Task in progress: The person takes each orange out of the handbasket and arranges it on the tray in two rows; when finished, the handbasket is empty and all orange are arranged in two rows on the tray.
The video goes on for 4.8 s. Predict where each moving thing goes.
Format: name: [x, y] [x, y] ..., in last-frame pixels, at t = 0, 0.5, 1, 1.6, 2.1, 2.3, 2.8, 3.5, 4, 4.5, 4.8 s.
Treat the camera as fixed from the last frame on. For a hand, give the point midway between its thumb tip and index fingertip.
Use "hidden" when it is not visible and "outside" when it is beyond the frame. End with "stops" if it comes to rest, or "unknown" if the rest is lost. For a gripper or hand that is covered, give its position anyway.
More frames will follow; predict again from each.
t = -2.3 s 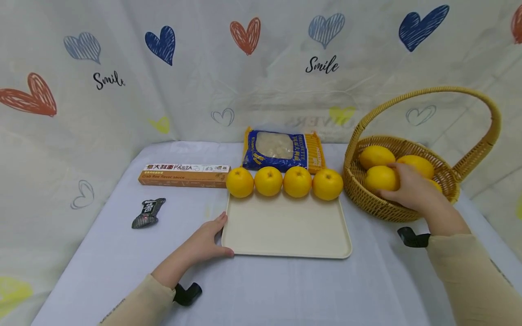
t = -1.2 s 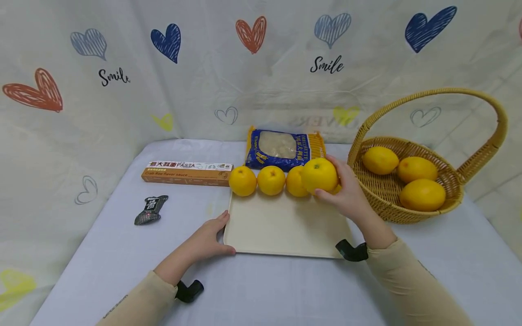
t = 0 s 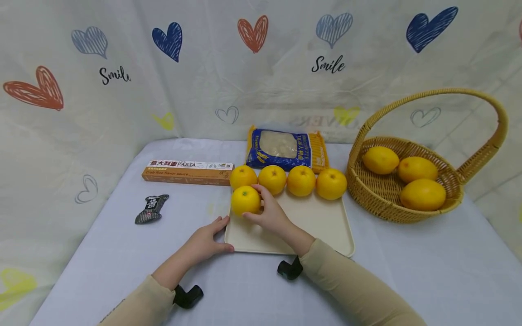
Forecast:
yellow orange: [423, 195] [423, 195] [423, 195] [423, 195] [423, 195] [423, 195] [425, 195] [421, 194] [421, 193] [425, 180] [411, 178]
right hand: [254, 199] [250, 201] [249, 200] [264, 197] [371, 168] [407, 170] [435, 178] [424, 190] [426, 187] [431, 176] [416, 176]

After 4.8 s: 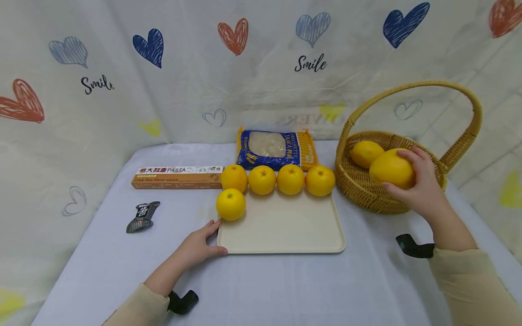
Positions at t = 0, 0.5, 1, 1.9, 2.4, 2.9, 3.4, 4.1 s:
yellow orange: [392, 170] [360, 176] [325, 183] [269, 199] [264, 201] [262, 204] stops
right hand: [399, 168] [368, 170] [331, 178] [276, 200] [271, 201] [268, 203] stops

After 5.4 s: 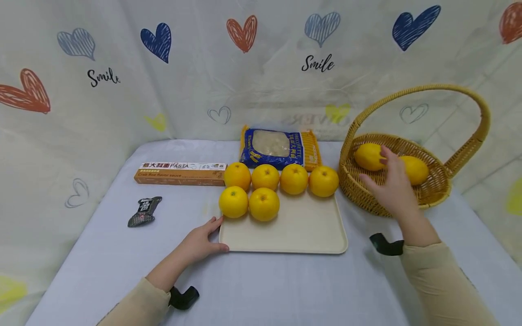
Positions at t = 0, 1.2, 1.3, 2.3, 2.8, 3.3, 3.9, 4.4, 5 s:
yellow orange: [411, 169] [403, 167] [403, 167] [405, 161] [372, 169] [347, 174] [327, 187] [318, 191] [310, 199]
right hand: [378, 160] [410, 164] [410, 164] [415, 159] [383, 168] [361, 175] [334, 186] [323, 188] [314, 195]

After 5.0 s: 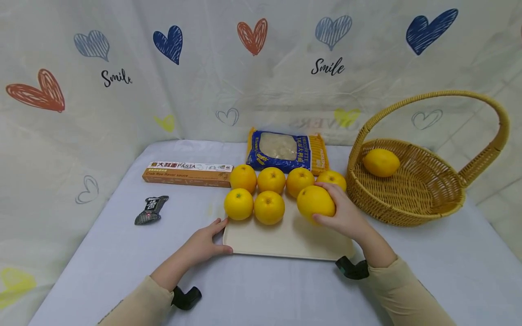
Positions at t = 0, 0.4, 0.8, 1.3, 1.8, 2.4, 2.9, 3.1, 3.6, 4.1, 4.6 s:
yellow orange: [316, 204] [310, 205] [305, 209] stops
right hand: [320, 200] [317, 204] [312, 208] [311, 207] [310, 207] [309, 208] [308, 207] [308, 207] [327, 191] [392, 167] [387, 164]

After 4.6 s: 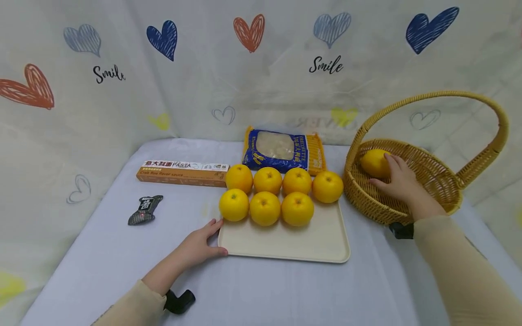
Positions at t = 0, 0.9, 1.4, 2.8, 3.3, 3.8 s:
yellow orange: [377, 163] [374, 169] [377, 172] [338, 207] [333, 213] [333, 213]
right hand: [386, 165] [387, 166] [389, 169] [346, 207] [340, 213] [340, 213]

